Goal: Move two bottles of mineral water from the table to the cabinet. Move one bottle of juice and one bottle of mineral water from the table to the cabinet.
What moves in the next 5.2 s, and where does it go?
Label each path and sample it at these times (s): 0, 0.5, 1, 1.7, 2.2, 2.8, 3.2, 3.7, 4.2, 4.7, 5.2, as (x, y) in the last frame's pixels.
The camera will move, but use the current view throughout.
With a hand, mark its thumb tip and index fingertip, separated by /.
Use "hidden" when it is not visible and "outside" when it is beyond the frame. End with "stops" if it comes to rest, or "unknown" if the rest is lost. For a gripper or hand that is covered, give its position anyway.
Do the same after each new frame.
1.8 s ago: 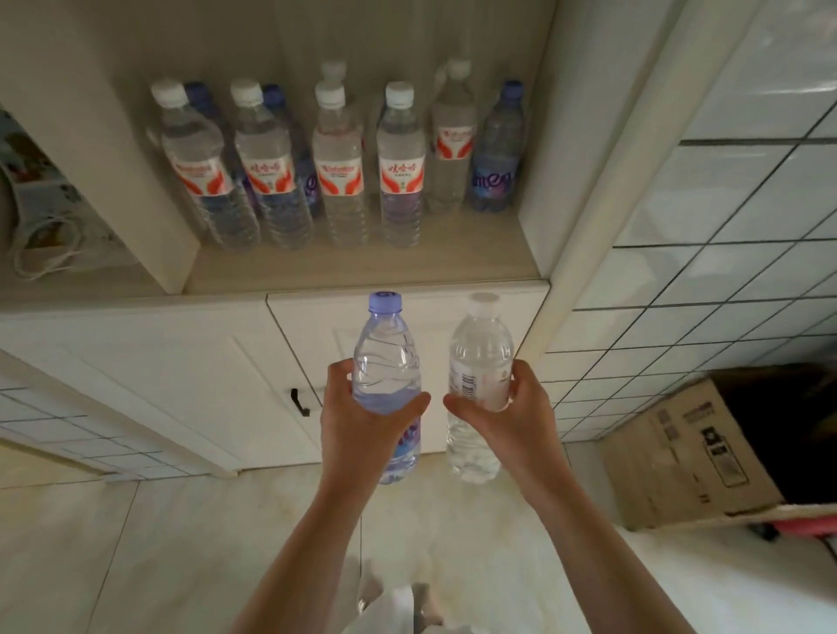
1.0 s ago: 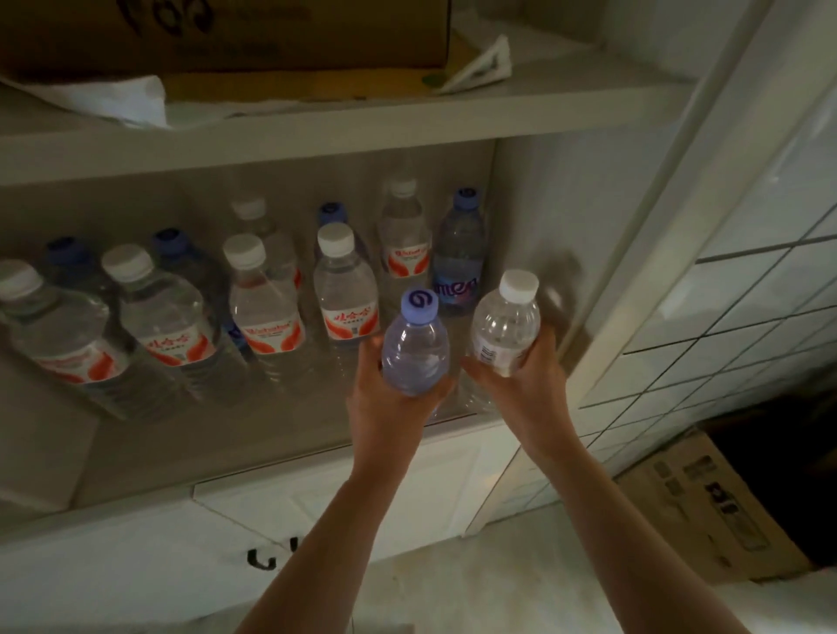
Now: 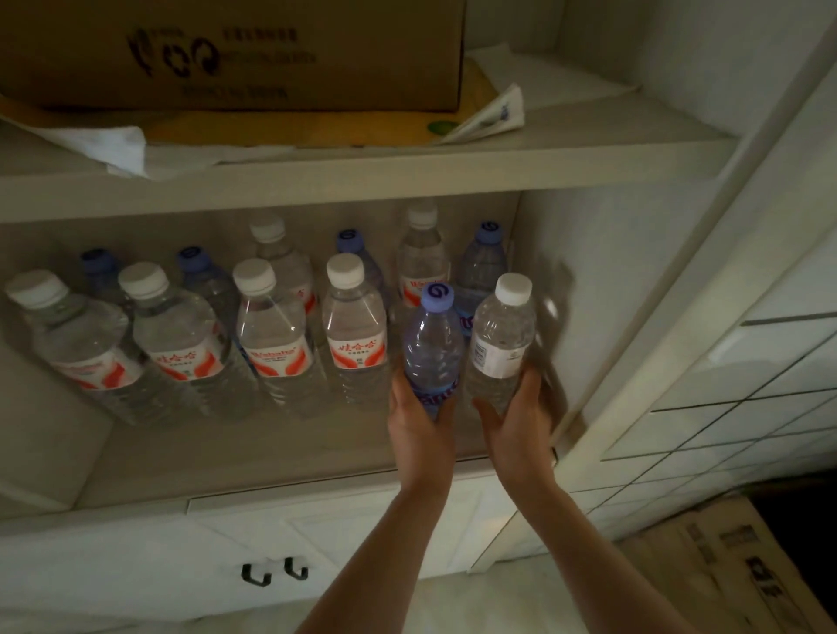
blue Ganten water bottle: (433, 350) (430, 337) (433, 326) stops
clear water bottle with white cap and white label: (500, 345) (501, 327) (501, 316) stops
left hand: (457, 392)/(411, 354) (452, 378)/(401, 348) (436, 436)/(416, 396) outside unknown
right hand: (478, 399)/(516, 362) (477, 371)/(520, 338) (475, 429)/(497, 397) outside unknown

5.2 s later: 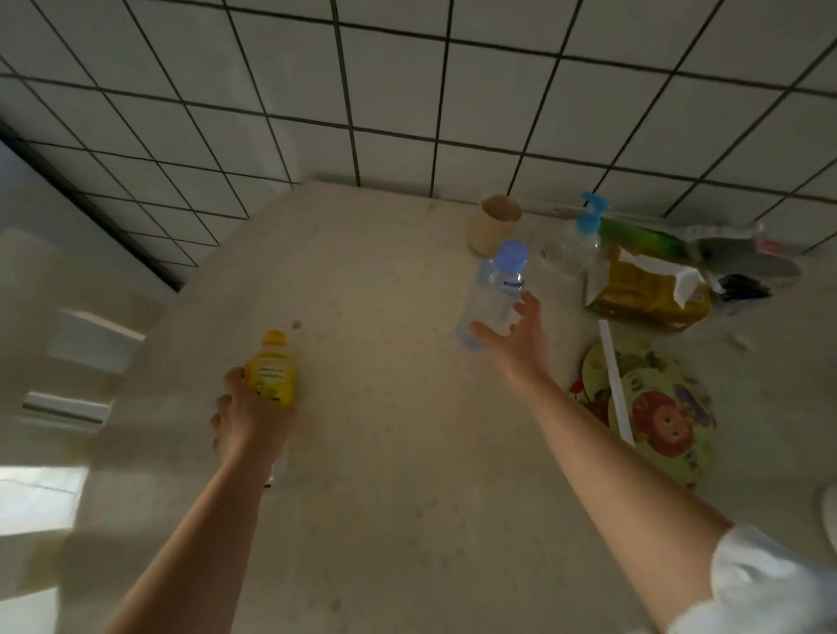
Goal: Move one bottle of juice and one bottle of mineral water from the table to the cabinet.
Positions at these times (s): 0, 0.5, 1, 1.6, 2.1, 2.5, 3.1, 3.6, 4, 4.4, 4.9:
juice bottle with yellow cap and label: (269, 399) (257, 400) (327, 478) outside outside hidden hidden hidden hidden hidden hidden
clear water bottle with light blue cap: (493, 295) (488, 288) (486, 426) outside outside hidden hidden hidden hidden hidden hidden
left hand: (294, 403)/(247, 380) (282, 407)/(243, 401) (363, 491)/(330, 479) outside outside unknown
right hand: (467, 325)/(516, 296) (455, 310)/(486, 285) (452, 453)/(484, 431) outside outside unknown

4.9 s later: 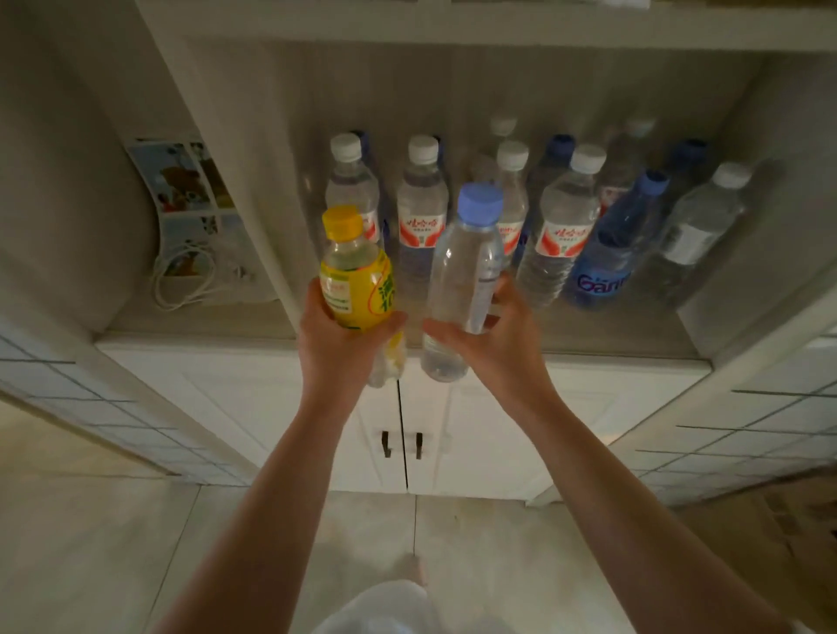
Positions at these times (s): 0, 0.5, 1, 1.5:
juice bottle with yellow cap and label: (360, 295) (357, 259) stops
clear water bottle with light blue cap: (463, 284) (433, 257) stops
left hand: (406, 316)/(358, 277) (395, 279)/(353, 247) (391, 299)/(357, 272) (379, 313)/(346, 279)
right hand: (418, 322)/(463, 278) (394, 282)/(435, 260) (396, 307)/(433, 268) (415, 317)/(452, 283)

